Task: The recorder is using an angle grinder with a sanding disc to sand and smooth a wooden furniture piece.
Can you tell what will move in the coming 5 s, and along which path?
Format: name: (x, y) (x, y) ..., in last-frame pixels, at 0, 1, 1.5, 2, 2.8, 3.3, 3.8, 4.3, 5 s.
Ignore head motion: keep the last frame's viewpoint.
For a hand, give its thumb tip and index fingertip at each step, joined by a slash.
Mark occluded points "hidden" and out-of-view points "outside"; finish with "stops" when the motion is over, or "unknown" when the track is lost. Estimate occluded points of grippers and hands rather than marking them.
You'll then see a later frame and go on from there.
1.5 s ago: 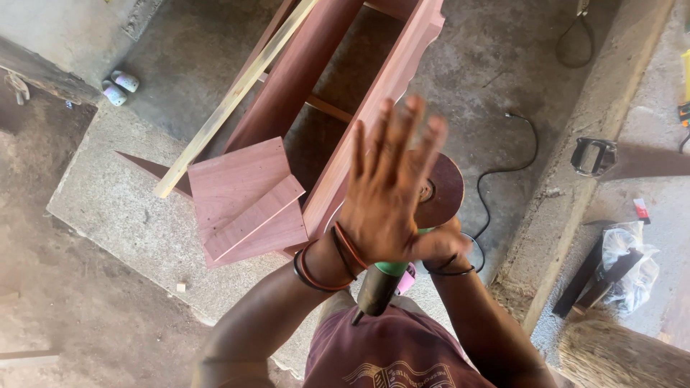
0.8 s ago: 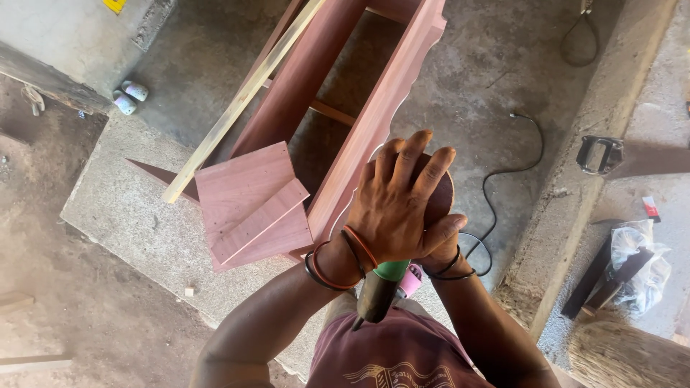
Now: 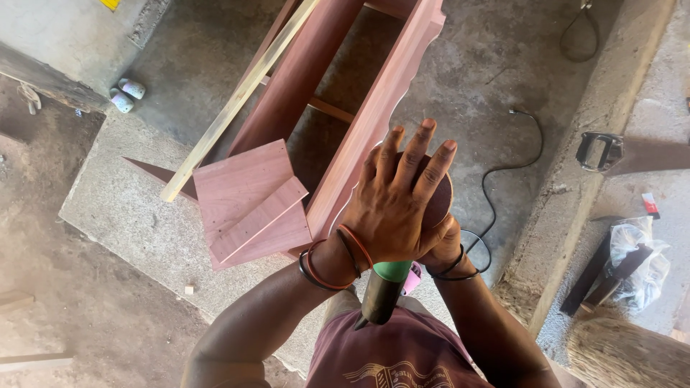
green angle grinder with sanding disc: (401, 244) (416, 247) (414, 242) (412, 226) (417, 244) (412, 228) (417, 236) (415, 244) (413, 234)
left hand: (448, 221)/(448, 139) (401, 243)/(447, 217) (367, 267)/(454, 250) (466, 232)/(379, 143) (421, 257)/(432, 185) (407, 247)/(346, 151) (440, 257)/(380, 151) (446, 265)/(423, 154) (452, 246)/(388, 173)
right hand: (442, 207)/(408, 172) (435, 211)/(397, 191) (411, 236)/(403, 190) (427, 205)/(417, 180) (422, 217)/(409, 182) (425, 218)/(426, 191) (428, 228)/(428, 196) (439, 221)/(416, 180) (451, 216)/(419, 189)

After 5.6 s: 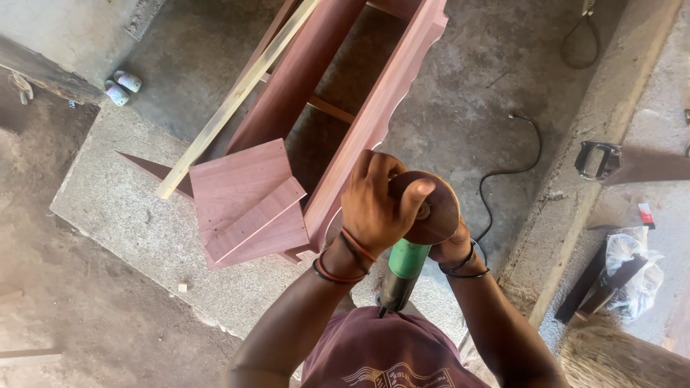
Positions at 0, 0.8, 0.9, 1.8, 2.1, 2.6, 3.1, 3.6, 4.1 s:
left hand: (437, 188)/(398, 168) (437, 175)/(397, 188) (436, 174)/(398, 185) (424, 174)/(403, 175) (430, 238)/(408, 197) (367, 162)/(364, 147) (403, 211)/(384, 152) (364, 181)/(366, 150) (404, 239)/(396, 171)
right hand: (445, 222)/(414, 188) (443, 222)/(408, 185) (439, 219)/(409, 185) (424, 222)/(423, 192) (416, 228)/(408, 196) (414, 223)/(415, 201) (407, 233)/(411, 204) (413, 225)/(419, 201) (412, 240)/(412, 208)

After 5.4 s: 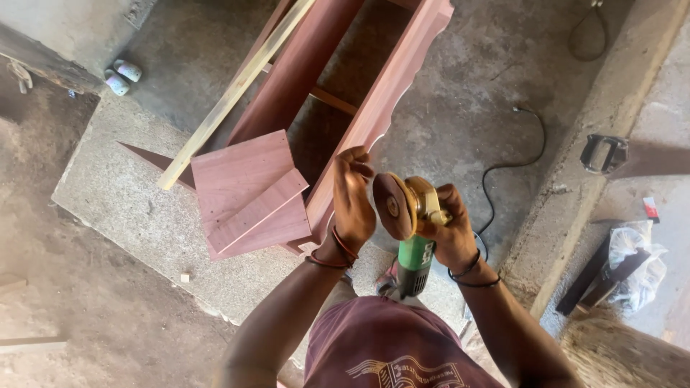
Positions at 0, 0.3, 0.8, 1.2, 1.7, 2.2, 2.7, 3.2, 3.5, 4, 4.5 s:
green angle grinder with sanding disc: (416, 230) (412, 234) (411, 234) (411, 240) (412, 237) (413, 236) (417, 226) (372, 216) (386, 235) (433, 245) (439, 271)
left hand: (363, 184)/(368, 153) (373, 174)/(382, 151) (376, 201)/(379, 157) (390, 199)/(389, 163) (417, 232)/(416, 166) (391, 183)/(395, 151) (383, 234)/(363, 154) (410, 269)/(412, 236) (418, 283)/(424, 257) (418, 300)/(404, 235) (427, 188)/(462, 213)
right hand: (422, 226)/(429, 201) (407, 229)/(413, 199) (410, 231)/(418, 204) (409, 234)/(416, 207) (417, 226)/(421, 200) (415, 231)/(421, 205) (424, 220)/(434, 196) (408, 222)/(389, 193) (422, 226)/(383, 210) (476, 229)/(423, 214) (483, 263)/(434, 238)

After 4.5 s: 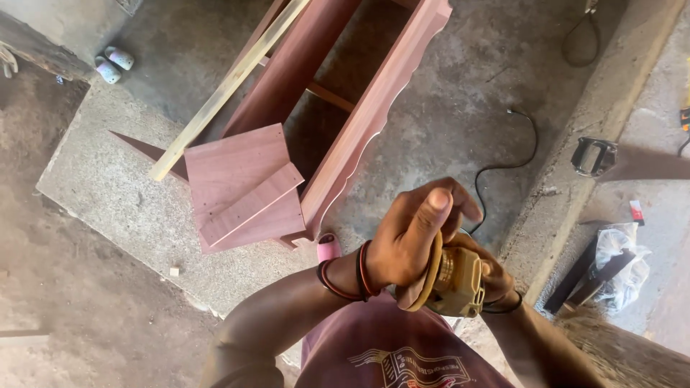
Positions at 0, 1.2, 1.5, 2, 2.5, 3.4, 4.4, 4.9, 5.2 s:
green angle grinder with sanding disc: (444, 276) (430, 273) (430, 276) (427, 262) (427, 271) (419, 268) (414, 262) (411, 262) (407, 263)
left hand: (440, 195)/(473, 220) (416, 230)/(441, 231) (419, 279)/(454, 253) (414, 190)/(452, 209) (409, 255)/(453, 241) (408, 211)/(413, 235) (416, 187)/(446, 216) (412, 188)/(438, 217) (418, 200)/(443, 224)
right hand: (486, 267)/(437, 240) (443, 258)/(406, 229) (423, 253)/(403, 233) (459, 257)/(406, 223) (424, 272)/(407, 234) (450, 258)/(404, 229) (446, 268)/(405, 233) (443, 260)/(404, 222) (444, 246)/(404, 220)

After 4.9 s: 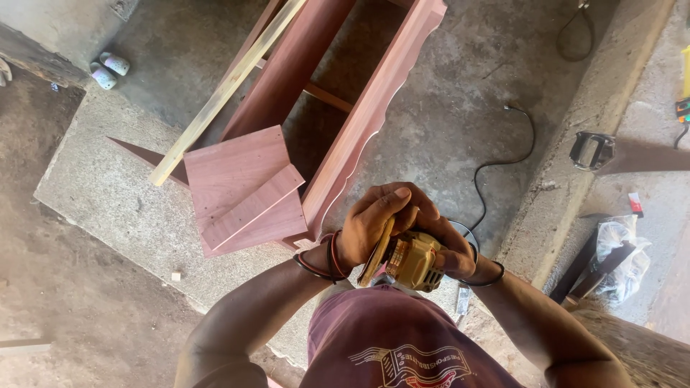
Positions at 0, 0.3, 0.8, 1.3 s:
green angle grinder with sanding disc: (406, 261) (403, 262) (405, 257) (419, 273)
left hand: (405, 188)/(431, 216) (410, 200)/(436, 223) (370, 155)/(424, 183) (394, 258)/(435, 245)
right hand: (439, 259)/(400, 222) (440, 245)/(400, 220) (438, 256)/(396, 230) (449, 251)/(403, 222)

